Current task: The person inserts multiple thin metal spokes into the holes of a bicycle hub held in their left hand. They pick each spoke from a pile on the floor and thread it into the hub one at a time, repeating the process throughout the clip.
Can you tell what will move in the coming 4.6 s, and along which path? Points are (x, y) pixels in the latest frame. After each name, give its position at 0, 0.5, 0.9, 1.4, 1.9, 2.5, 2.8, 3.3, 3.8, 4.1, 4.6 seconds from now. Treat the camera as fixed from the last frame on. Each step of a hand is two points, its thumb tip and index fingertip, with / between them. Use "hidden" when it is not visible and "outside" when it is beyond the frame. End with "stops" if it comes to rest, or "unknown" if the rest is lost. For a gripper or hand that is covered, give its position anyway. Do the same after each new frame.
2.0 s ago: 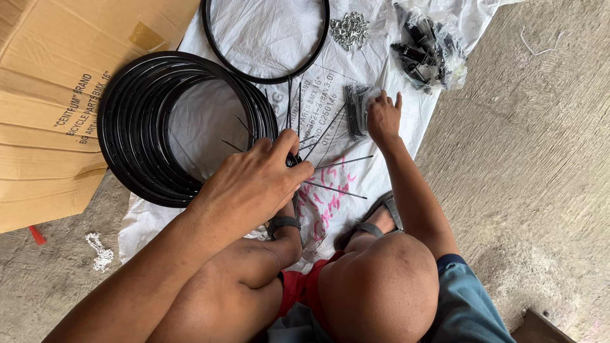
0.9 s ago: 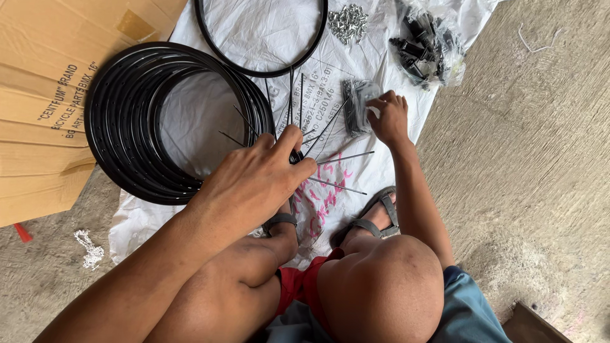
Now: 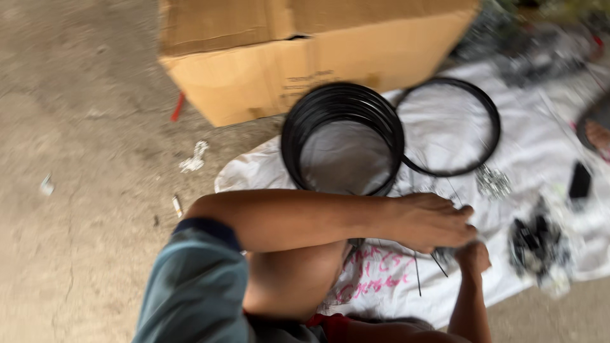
black bicycle hub with spokes: (440, 250) (444, 253) (448, 256) (453, 260) (476, 290) (470, 293) (484, 307) (480, 310) (477, 321) (473, 323) (471, 330)
pair of thin black spokes: hidden hidden hidden (598, 282) outside outside outside outside outside outside outside

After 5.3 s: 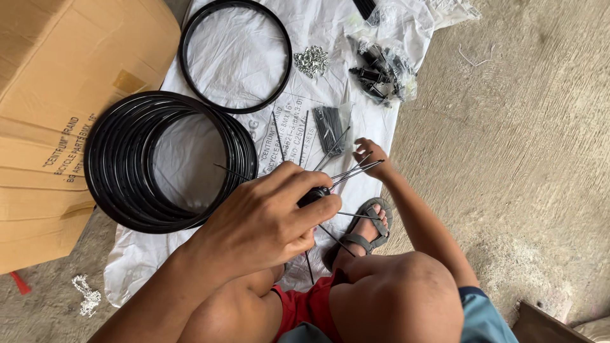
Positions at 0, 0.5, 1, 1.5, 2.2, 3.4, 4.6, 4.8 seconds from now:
black bicycle hub with spokes: (313, 197) (302, 188) (297, 180) (295, 180) (324, 186) (303, 172) (280, 175) (281, 178)
left hand: (308, 224)/(330, 202) (293, 206)/(307, 181) (295, 201)/(310, 177) (288, 207)/(311, 171) (327, 206)/(345, 177) (306, 194)/(330, 167) (278, 206)/(291, 172) (280, 207)/(293, 174)
right hand: (348, 149)/(348, 135) (333, 139)/(330, 132) (337, 144)/(337, 139) (335, 139)/(341, 142) (340, 123)/(343, 122) (336, 130)/(341, 126) (329, 130)/(338, 115) (326, 129)/(334, 117)

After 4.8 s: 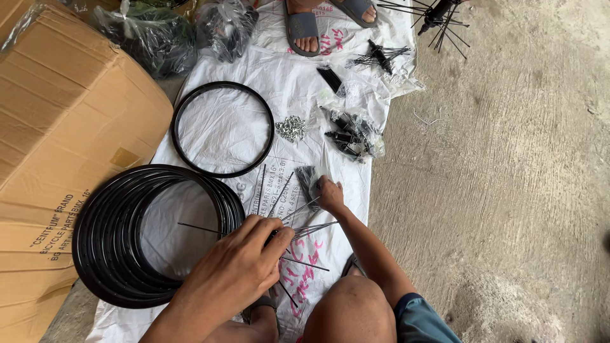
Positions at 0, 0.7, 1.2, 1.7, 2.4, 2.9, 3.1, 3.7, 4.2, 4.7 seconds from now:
black bicycle hub with spokes: (273, 237) (270, 226) (279, 224) (301, 240) (315, 259) (310, 263) (318, 260) stops
pair of thin black spokes: hidden hidden (350, 155) (390, 185) (371, 216) (378, 211) (370, 216) (354, 232) (401, 241) (354, 226)
left hand: (274, 266)/(284, 232) (277, 254)/(300, 207) (283, 246)/(303, 196) (311, 256)/(331, 195) (322, 270)/(338, 218) (323, 274)/(323, 267) (323, 276)/(329, 252) (326, 273)/(323, 245) (326, 275)/(337, 258) (328, 272)/(333, 244)
right hand: (309, 185)/(315, 174) (321, 175)/(320, 174) (350, 146)/(350, 152) (389, 192)/(387, 191) (367, 229)/(366, 228) (372, 224)/(374, 225) (366, 228)/(367, 230) (359, 249)/(355, 228) (444, 235)/(415, 234) (354, 236)/(351, 210)

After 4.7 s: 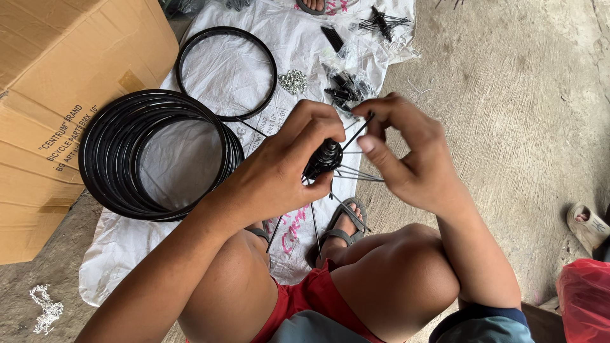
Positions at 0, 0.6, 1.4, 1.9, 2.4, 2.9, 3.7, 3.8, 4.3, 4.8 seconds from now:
black bicycle hub with spokes: (323, 157) (322, 159) (357, 132) (397, 108) (384, 131) (370, 155) (381, 179) (383, 180) (389, 165) (401, 169)
pair of thin black spokes: (357, 132) (343, 137) hidden hidden hidden hidden hidden hidden hidden hidden
left hand: (330, 176)/(341, 137) (334, 182)/(342, 132) (368, 149)/(366, 90) (475, 87)/(480, 86) (458, 121)/(460, 95) (260, 173)/(253, 148) (373, 204)/(381, 150) (374, 201)/(383, 149) (371, 174)/(392, 132) (384, 171)/(396, 140)
right hand: (358, 140)/(356, 119) (352, 128)/(348, 121) (342, 165)/(339, 128) (422, 116)/(420, 84) unknown

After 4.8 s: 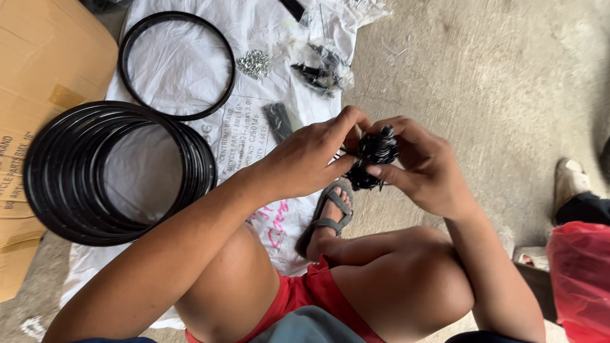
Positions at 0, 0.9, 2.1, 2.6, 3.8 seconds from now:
black bicycle hub with spokes: (373, 156) (355, 159) (337, 174) (338, 184) (372, 173)
left hand: (355, 160)/(363, 126) (333, 160)/(314, 154) (313, 158)/(299, 154) (326, 169)/(313, 161) (355, 152)/(358, 124)
right hand: (371, 171)/(370, 134) (340, 181)/(347, 142) (325, 198)/(329, 163) (344, 227)/(328, 167) (356, 153)/(351, 168)

